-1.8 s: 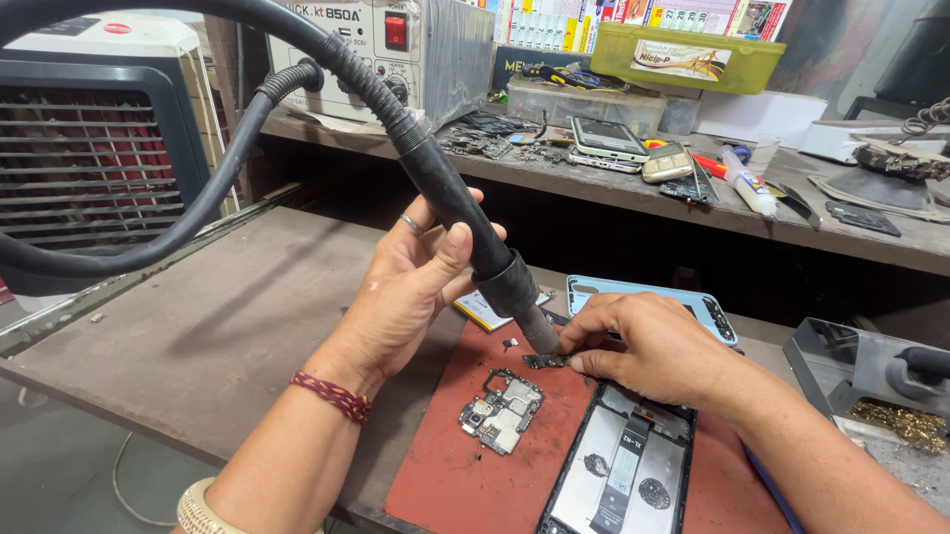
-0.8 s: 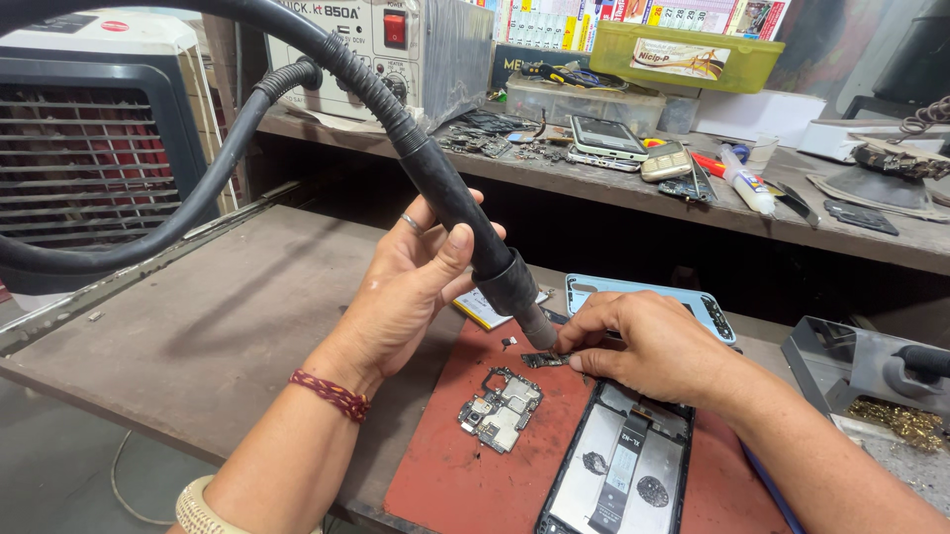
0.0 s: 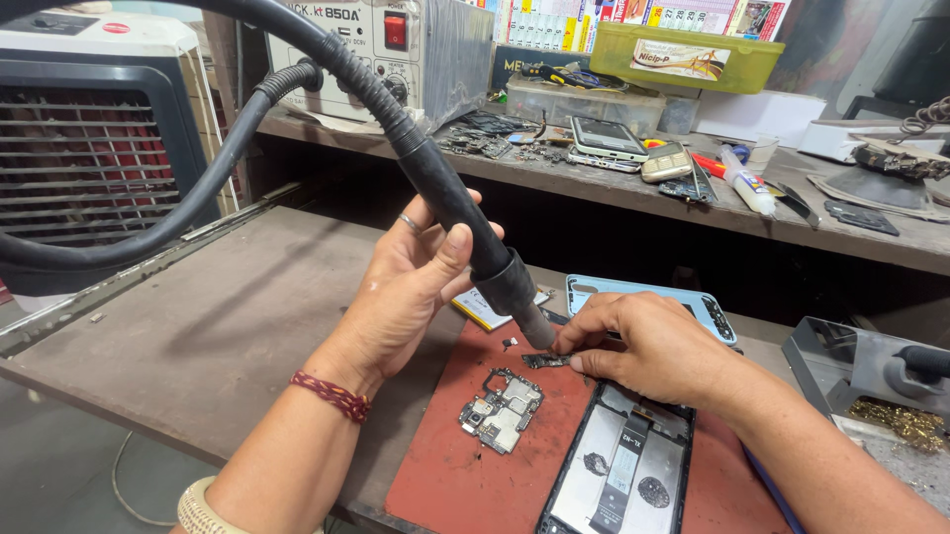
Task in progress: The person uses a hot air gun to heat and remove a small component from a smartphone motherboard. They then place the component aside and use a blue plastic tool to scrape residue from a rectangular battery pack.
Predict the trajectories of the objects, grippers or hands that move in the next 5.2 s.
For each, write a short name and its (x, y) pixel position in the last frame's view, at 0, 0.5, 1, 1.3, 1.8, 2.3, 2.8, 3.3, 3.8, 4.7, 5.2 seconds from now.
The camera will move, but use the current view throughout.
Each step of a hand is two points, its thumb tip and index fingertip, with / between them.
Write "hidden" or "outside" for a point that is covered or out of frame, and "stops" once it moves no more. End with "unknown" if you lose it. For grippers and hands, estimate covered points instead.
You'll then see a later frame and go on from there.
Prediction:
black hot air gun: (468, 224) (471, 228) (471, 229) (471, 229) (469, 228) (463, 225) (459, 222) (466, 226) (454, 220) (456, 224) (449, 218)
left hand: (468, 230)/(474, 199) (473, 233)/(478, 201) (471, 233)/(479, 203) (471, 234)/(477, 202) (469, 233)/(475, 202) (464, 229)/(471, 199) (458, 224)/(466, 195) (465, 229)/(472, 197) (453, 221)/(463, 193) (455, 223)/(464, 193) (444, 216)/(457, 189)

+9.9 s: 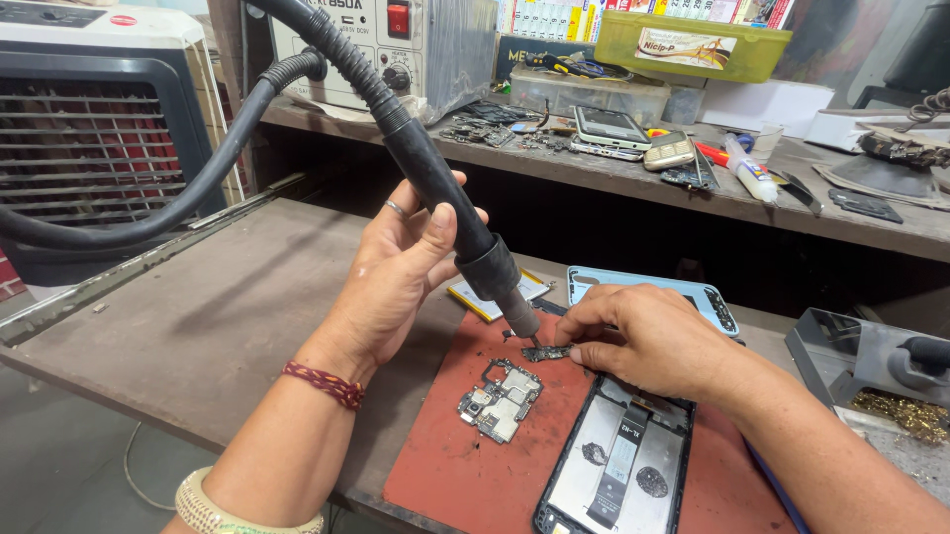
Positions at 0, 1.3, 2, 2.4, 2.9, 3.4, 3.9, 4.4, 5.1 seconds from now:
black hot air gun: (450, 208) (453, 209) (464, 213) (462, 213) (465, 213) stops
left hand: (450, 208)/(459, 181) (453, 209)/(461, 180) (463, 216)/(472, 189) stops

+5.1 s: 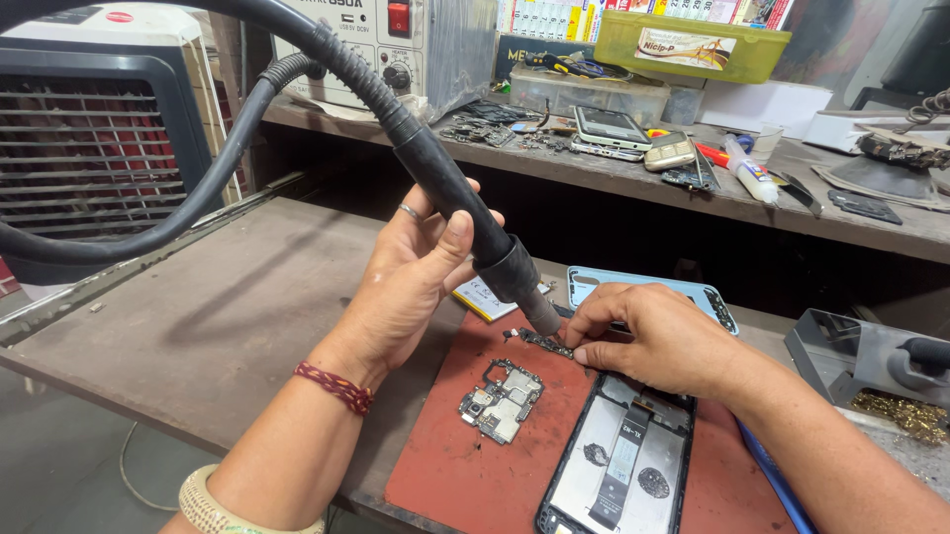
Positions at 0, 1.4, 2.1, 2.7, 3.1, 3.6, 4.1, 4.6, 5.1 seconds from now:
black hot air gun: (471, 212) (471, 213) (472, 214) (472, 215) (469, 214) (474, 216) (467, 214) (435, 192) (415, 173)
left hand: (468, 217)/(473, 188) (470, 218)/(475, 189) (472, 219)/(477, 190) (471, 219)/(476, 191) (470, 218)/(475, 191) (474, 222)/(479, 194) (467, 218)/(470, 189) (438, 192)/(441, 169) (417, 174)/(417, 163)
right hand: (575, 363)/(564, 340) (577, 364)/(566, 341) (580, 364)/(566, 341) (577, 364)/(565, 340) (577, 363)/(565, 339) (574, 365)/(569, 342) (574, 363)/(567, 342) (563, 292)/(557, 250) (444, 256)/(455, 201)

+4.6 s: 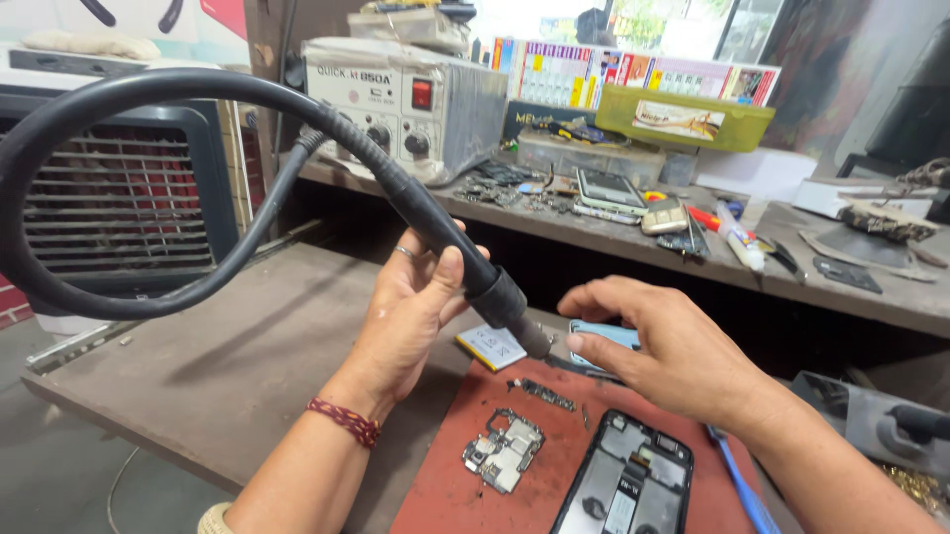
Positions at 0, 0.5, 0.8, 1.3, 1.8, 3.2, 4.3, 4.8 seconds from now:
black hot air gun: (453, 249) (436, 234) (432, 247) (398, 244) (369, 227) (205, 38) (190, 53) outside
left hand: (456, 251)/(458, 228) (439, 235)/(437, 224) (372, 260)/(369, 227) (284, 226)/(309, 173) (307, 250)/(304, 177) (151, 56)/(168, 20) (162, 69)/(152, 67) (164, 6)/outside
right hand: (570, 345)/(564, 304) (461, 309)/(471, 258) (475, 303)/(476, 238) (449, 309)/(458, 238) (411, 278)/(417, 207) (369, 92)/(349, 95) (370, 132)/(362, 134) (362, 125)/(357, 125)

